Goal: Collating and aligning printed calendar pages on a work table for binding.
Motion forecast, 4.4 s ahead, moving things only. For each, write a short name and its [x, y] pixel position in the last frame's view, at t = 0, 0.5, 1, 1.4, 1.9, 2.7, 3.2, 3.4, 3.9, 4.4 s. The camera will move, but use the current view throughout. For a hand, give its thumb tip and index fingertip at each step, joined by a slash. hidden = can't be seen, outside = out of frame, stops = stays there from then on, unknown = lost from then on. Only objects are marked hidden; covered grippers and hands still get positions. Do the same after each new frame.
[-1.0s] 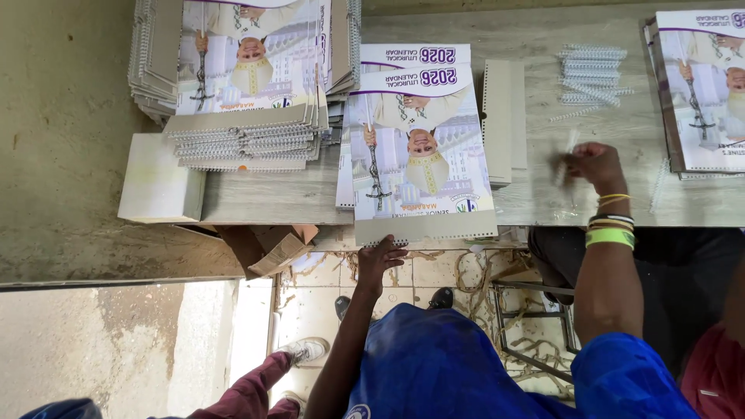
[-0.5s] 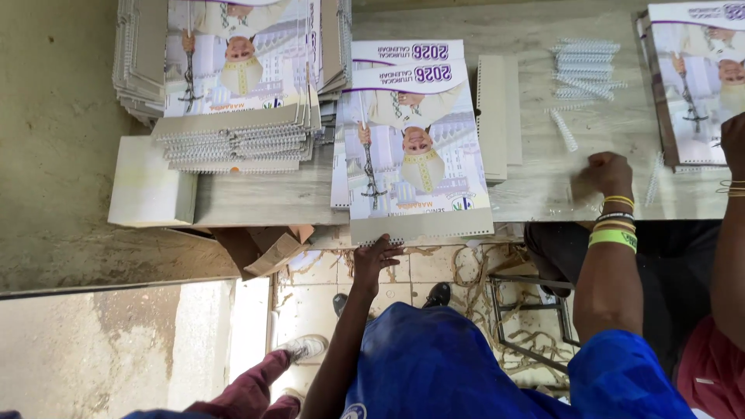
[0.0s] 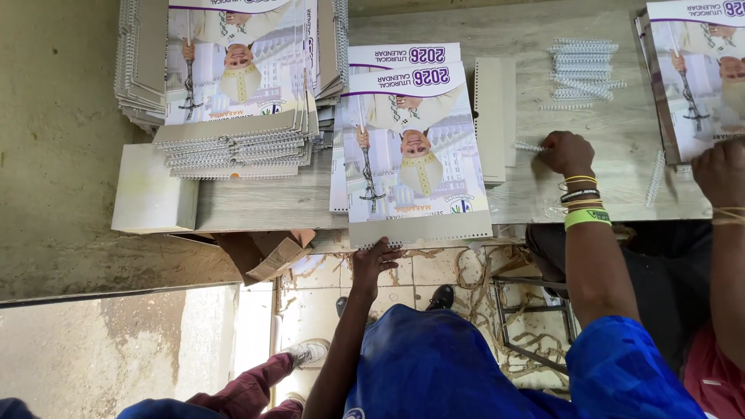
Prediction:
2026 calendar with grey cardboard header: [416, 157] [419, 154] [419, 157] [411, 157] [417, 157] [420, 157] [419, 157] [419, 157] [449, 165] [233, 34]
white wire binding coil: hidden hidden hidden [580, 158] [429, 246] [429, 243] [430, 240] [430, 240] [438, 252] [253, 130]
white wire binding coil: [533, 147] [563, 151] [536, 140] stops
left hand: [386, 239]/[392, 244] [388, 237]/[393, 241] [387, 238]/[395, 244] [378, 237]/[384, 239] [407, 229]/[412, 237] [431, 244]/[426, 245] [433, 240]/[429, 243] [432, 243]/[427, 241] [401, 239]/[396, 229] [203, 118]/[209, 127]
right hand: [540, 154]/[542, 148] [585, 163]/[590, 167] [559, 145]/[573, 169] [577, 159]/[569, 145] [446, 247]/[435, 247] [451, 239]/[447, 247] [479, 232]/[476, 239] [480, 225]/[472, 242] [489, 257]/[479, 273] [301, 109]/[300, 133]

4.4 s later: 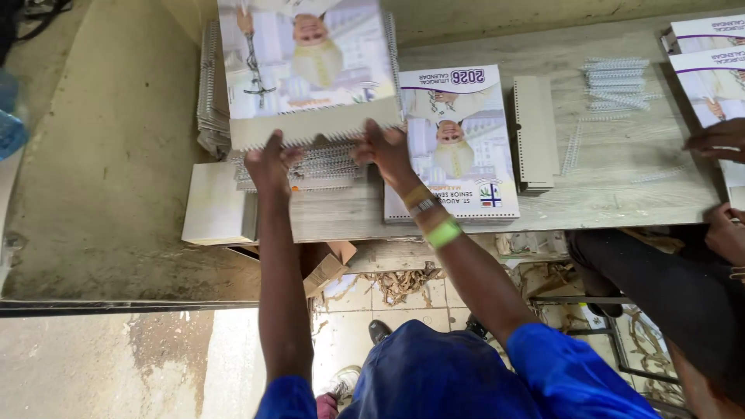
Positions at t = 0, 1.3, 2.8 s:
2026 calendar with grey cardboard header: [310, 61] [307, 88] [307, 88]
2026 calendar without cardboard header: [451, 142] [460, 131] [475, 181]
white wire binding coil: [320, 142] [305, 149] [305, 149]
left hand: [280, 132]/[282, 140] [484, 212]/[485, 200] [492, 263]/[499, 258]
right hand: [365, 122]/[362, 143] [489, 254]/[474, 253] [533, 185]/[528, 172]

